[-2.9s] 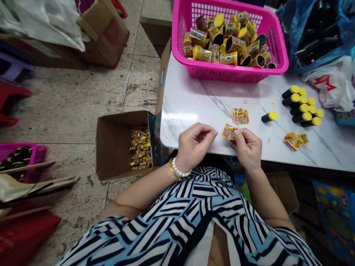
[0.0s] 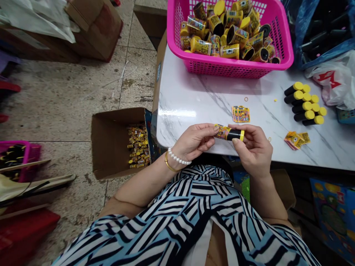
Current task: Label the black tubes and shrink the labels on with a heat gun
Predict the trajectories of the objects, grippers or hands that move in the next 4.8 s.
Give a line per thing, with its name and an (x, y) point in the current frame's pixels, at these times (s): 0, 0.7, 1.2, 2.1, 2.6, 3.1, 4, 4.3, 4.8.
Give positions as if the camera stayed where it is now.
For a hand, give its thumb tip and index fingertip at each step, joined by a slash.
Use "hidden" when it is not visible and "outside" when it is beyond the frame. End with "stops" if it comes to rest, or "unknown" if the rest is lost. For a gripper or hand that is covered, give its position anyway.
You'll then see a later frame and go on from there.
black tube with yellow cap: (235, 134) (225, 136) (226, 134) (239, 100) hidden hidden hidden hidden hidden
yellow printed sleeve label: (222, 132) (223, 133) (224, 133) (232, 101) hidden hidden hidden hidden hidden
black tube with yellow cap: (305, 116) (305, 116) (305, 116) (305, 116) (301, 114) (270, 119) (267, 119) stops
yellow printed sleeve label: hidden hidden hidden hidden hidden (245, 113) (253, 129) (241, 130) (235, 134)
left hand: (223, 130)/(218, 133) (234, 144)/(231, 134) (233, 138)/(231, 131) (249, 91)/(235, 98) (244, 73)/(239, 54) (238, 113)/(236, 116) (253, 125)/(247, 126) (232, 131)/(229, 131) (229, 132)/(229, 132)
right hand: (234, 141)/(237, 128) (230, 146)/(233, 134) (228, 143)/(232, 129) (267, 119)/(279, 102) (295, 112)/(302, 108) (267, 117)/(272, 113) (259, 135)/(251, 132) (245, 130)/(241, 134) (242, 133)/(236, 139)

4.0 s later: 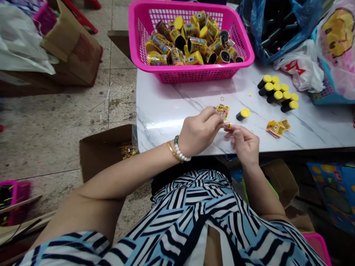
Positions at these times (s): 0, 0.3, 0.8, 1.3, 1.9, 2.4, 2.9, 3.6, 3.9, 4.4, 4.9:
black tube with yellow cap: (243, 115) (243, 115) (243, 115) (243, 115) (234, 121) (224, 130) (216, 131) (222, 136) (218, 136) (211, 141) (215, 141)
yellow printed sleeve label: (227, 126) (216, 129) (209, 134) (202, 133) (201, 133) (206, 130) (204, 130) (206, 134) (203, 136) (204, 140) (211, 141)
left hand: (224, 122)/(221, 124) (205, 132)/(203, 132) (200, 133)/(203, 133) (201, 134)/(197, 134) (200, 130)/(197, 134) (207, 127)/(202, 131) (207, 127)/(204, 132) (208, 133)/(209, 122) (210, 135)/(210, 130) (213, 142)/(215, 134) (208, 138)/(210, 134)
right hand: (232, 131)/(227, 129) (219, 129)/(218, 133) (215, 132)/(213, 139) (202, 138)/(202, 139) (237, 123)/(240, 114) (224, 136)/(229, 125) (216, 139)/(222, 127) (220, 142)/(225, 128) (219, 144)/(221, 131) (214, 147)/(213, 132) (215, 150)/(211, 134)

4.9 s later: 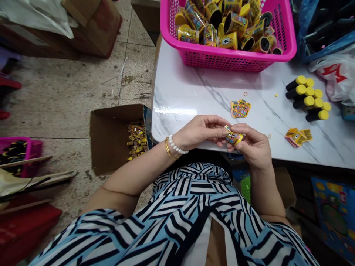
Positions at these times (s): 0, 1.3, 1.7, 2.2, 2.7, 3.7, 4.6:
black tube with yellow cap: (234, 137) (226, 30) hidden hidden hidden hidden hidden
yellow printed sleeve label: (232, 137) (222, 39) hidden hidden hidden hidden hidden
black tube with yellow cap: (317, 116) (317, 116) (314, 117) (267, 110) (263, 112) (263, 112) (262, 116)
yellow printed sleeve label: hidden hidden hidden (243, 107) (238, 128) (226, 134) (221, 127)
left hand: (233, 133)/(232, 129) (236, 46)/(223, 37) (246, 86)/(246, 82) (240, 99)/(239, 102) (224, 130)/(223, 133) (222, 133)/(220, 132) (222, 125)/(215, 132)
right hand: (234, 147)/(233, 129) (307, 114)/(326, 106) (311, 116)/(323, 115) (265, 113)/(270, 109) (245, 125)/(240, 135) (232, 134)/(226, 139) (261, 114)/(263, 107)

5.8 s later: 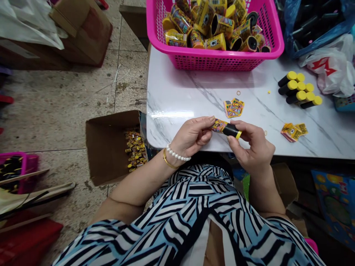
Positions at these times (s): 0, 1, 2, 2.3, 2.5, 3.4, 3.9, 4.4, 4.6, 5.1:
black tube with yellow cap: (231, 131) (225, 133) (226, 132) (225, 130) (226, 132) (217, 133) (218, 130) (221, 127) (222, 128) (225, 124)
yellow printed sleeve label: (219, 126) (221, 131) (225, 131) (222, 128) (223, 131) (216, 133) (216, 128) (220, 125) (222, 128) (225, 124)
left hand: (221, 119)/(215, 126) (226, 129)/(223, 125) (219, 129)/(212, 133) (223, 137)/(214, 121) (225, 140)/(222, 123) (223, 135)/(218, 132) (221, 132)/(217, 132) (221, 129)/(212, 131) (220, 119)/(212, 127) (216, 118)/(212, 130)
right hand: (228, 141)/(235, 127) (227, 140)/(230, 126) (226, 141)/(233, 131) (225, 141)/(232, 129) (226, 142)/(234, 130) (218, 141)/(222, 130) (217, 139)/(223, 131) (216, 137)/(221, 130) (218, 137)/(219, 124) (216, 134)/(216, 120)

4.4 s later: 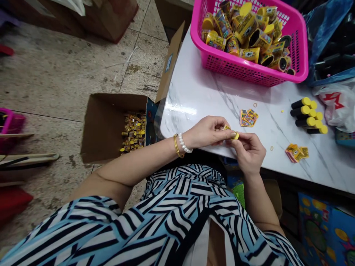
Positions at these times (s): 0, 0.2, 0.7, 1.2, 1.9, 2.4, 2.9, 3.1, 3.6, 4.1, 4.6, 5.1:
black tube with yellow cap: (231, 133) (232, 135) (236, 132) (288, 47) (288, 31) stops
yellow printed sleeve label: (229, 131) (230, 134) (234, 131) (288, 47) (288, 31) stops
black tube with yellow cap: (300, 112) (300, 112) (300, 112) (302, 109) (303, 106) (272, 123) stops
yellow printed sleeve label: hidden hidden hidden hidden (254, 118) (241, 128) (217, 124) (214, 122) (216, 123) (223, 128) (230, 132) (230, 133)
left hand: (241, 136)/(229, 136) (242, 127)/(230, 132) (242, 126)/(230, 135) (247, 126)/(239, 121) (252, 119)/(250, 121) (239, 133)/(238, 130) (216, 120)/(215, 119) (211, 125)/(210, 125) (216, 127)/(213, 130) (223, 124)/(219, 127) (230, 119)/(221, 133) (227, 139)/(219, 134)
right hand: (231, 142)/(236, 137) (234, 143)/(236, 131) (232, 139)/(236, 127) (322, 33)/(335, 15) (300, 114)/(303, 109) (268, 132)/(267, 134) (240, 130)/(238, 132) (235, 133)/(234, 132) (237, 136)/(235, 134) (238, 137)/(237, 135) (233, 130)/(234, 135) (234, 134)/(232, 138)

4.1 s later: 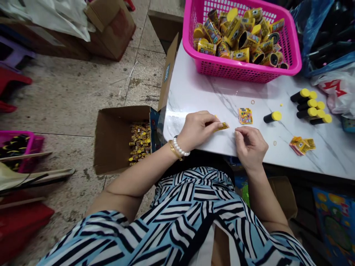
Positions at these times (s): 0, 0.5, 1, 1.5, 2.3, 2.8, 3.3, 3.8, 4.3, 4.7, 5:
black tube with yellow cap: (272, 117) (272, 117) (272, 117) (272, 117) (272, 117) (272, 117) (271, 119) (247, 131) (244, 131) (233, 132) (231, 134)
yellow printed sleeve label: (222, 126) (229, 129) (229, 130) (224, 141) (237, 132) (228, 131) (229, 127) (232, 128) (232, 127) (230, 132) (229, 132)
left hand: (221, 122)/(218, 126) (226, 117)/(220, 132) (227, 136)/(219, 133) (219, 136)/(220, 138) (230, 132)/(231, 135) (231, 134)/(227, 132) (228, 126)/(224, 128) (233, 125)/(224, 127) (233, 122)/(228, 130) (240, 140)/(236, 126) (242, 137)/(239, 126)
right hand: (238, 134)/(237, 132) (232, 127)/(234, 132) (233, 131)/(232, 136) (225, 142)/(225, 145) (243, 130)/(240, 136) (228, 140)/(230, 141) (269, 120)/(274, 110) (256, 131)/(254, 124) (242, 136)/(253, 127) (236, 142)/(243, 129) (238, 145)/(244, 134)

